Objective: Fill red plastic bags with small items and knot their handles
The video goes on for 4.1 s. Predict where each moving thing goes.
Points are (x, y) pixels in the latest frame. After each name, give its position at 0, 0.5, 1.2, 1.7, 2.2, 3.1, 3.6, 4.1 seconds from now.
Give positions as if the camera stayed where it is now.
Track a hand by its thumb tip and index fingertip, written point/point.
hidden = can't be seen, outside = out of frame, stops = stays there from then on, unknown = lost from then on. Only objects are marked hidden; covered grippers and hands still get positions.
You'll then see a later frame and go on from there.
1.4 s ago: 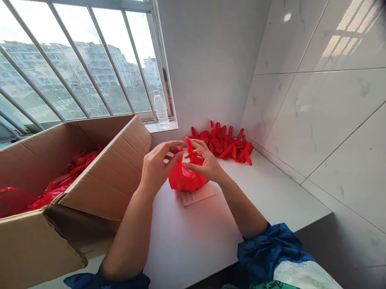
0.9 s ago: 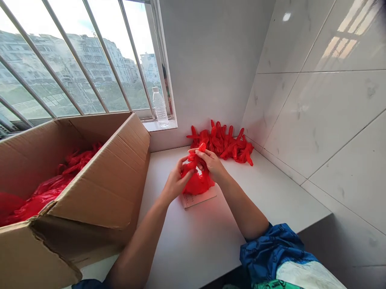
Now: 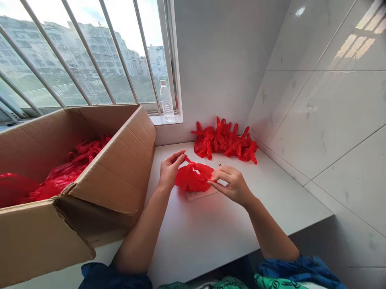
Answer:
red plastic bag with small items: (195, 177) (197, 184) (197, 182) (197, 181) (198, 183) (200, 187) (198, 184) (200, 188)
left hand: (185, 155)/(184, 151) (180, 171)/(174, 163) (196, 177)/(196, 168) (197, 177)/(196, 170) (195, 177)/(194, 167) (193, 171)/(194, 170) (182, 175)/(177, 182) (199, 177)/(198, 172)
right hand: (212, 181)/(215, 185) (220, 196)/(220, 174) (197, 180)/(197, 167) (196, 181)/(196, 170) (198, 181)/(197, 173) (212, 172)/(204, 169) (215, 171)/(208, 169) (203, 185)/(201, 173)

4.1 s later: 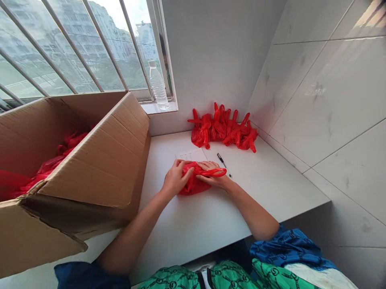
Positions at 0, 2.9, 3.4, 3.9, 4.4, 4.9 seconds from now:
red plastic bag with wrapped candies: (249, 140) (249, 140) (244, 138) (255, 139) (210, 149) (198, 169)
right hand: (197, 176)/(195, 164) (214, 193)/(216, 204) (250, 144)/(246, 151) (261, 134)/(261, 132) (217, 144)/(213, 140) (200, 161)/(204, 163)

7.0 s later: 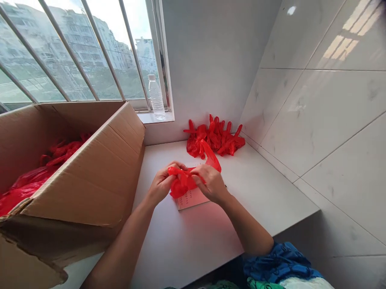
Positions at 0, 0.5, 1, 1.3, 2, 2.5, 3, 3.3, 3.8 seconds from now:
red plastic bag with wrapped candies: (190, 178) (195, 188) (192, 186) (197, 183) (197, 184) (197, 184) (198, 184) (195, 186) (197, 184)
dark wrapped candy: hidden hidden hidden hidden (187, 174) (193, 174) (197, 180) hidden hidden
left hand: (178, 173)/(179, 180) (189, 179)/(191, 184) (182, 193)/(180, 182) (194, 186)/(192, 178) (181, 171)/(185, 173) (188, 171)/(191, 176) (183, 183)/(185, 182) (184, 196)/(183, 191) (178, 186)/(183, 185)

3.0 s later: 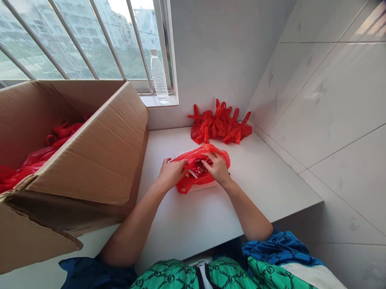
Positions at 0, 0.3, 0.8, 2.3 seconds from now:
left hand: (186, 168)/(188, 167) (187, 180)/(186, 175) (181, 171)/(185, 170) (191, 162)/(193, 159)
right hand: (203, 161)/(200, 156) (198, 174)/(191, 169) (204, 168)/(201, 170) (203, 161)/(197, 157)

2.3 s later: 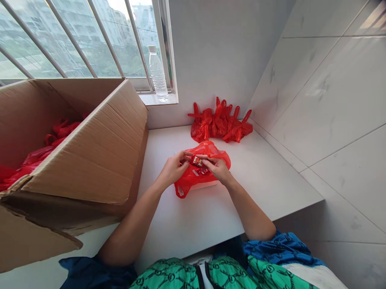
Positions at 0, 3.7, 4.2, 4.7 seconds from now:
left hand: (190, 162)/(193, 158) (191, 160)/(192, 155) (191, 156)/(191, 151) (191, 165)/(192, 166)
right hand: (203, 160)/(197, 156) (199, 158)/(195, 154) (194, 166)/(191, 164) (196, 161)/(192, 162)

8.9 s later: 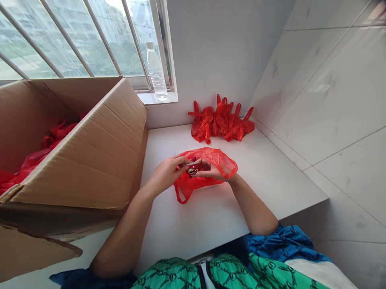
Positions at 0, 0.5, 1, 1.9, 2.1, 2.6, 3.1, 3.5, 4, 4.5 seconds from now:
red plastic bag with wrapped candies: (202, 171) (202, 171) (203, 171) (196, 160) (194, 163) (198, 163) (198, 162) (195, 165) (193, 167) (194, 173)
left hand: (188, 166)/(192, 168) (192, 170)/(194, 156) (185, 173)/(184, 171) (162, 156)/(163, 153) (149, 124)/(152, 116) (197, 131)/(194, 121) (195, 146)/(191, 131) (190, 142)/(192, 134) (186, 138)/(191, 137) (172, 147)/(167, 141)

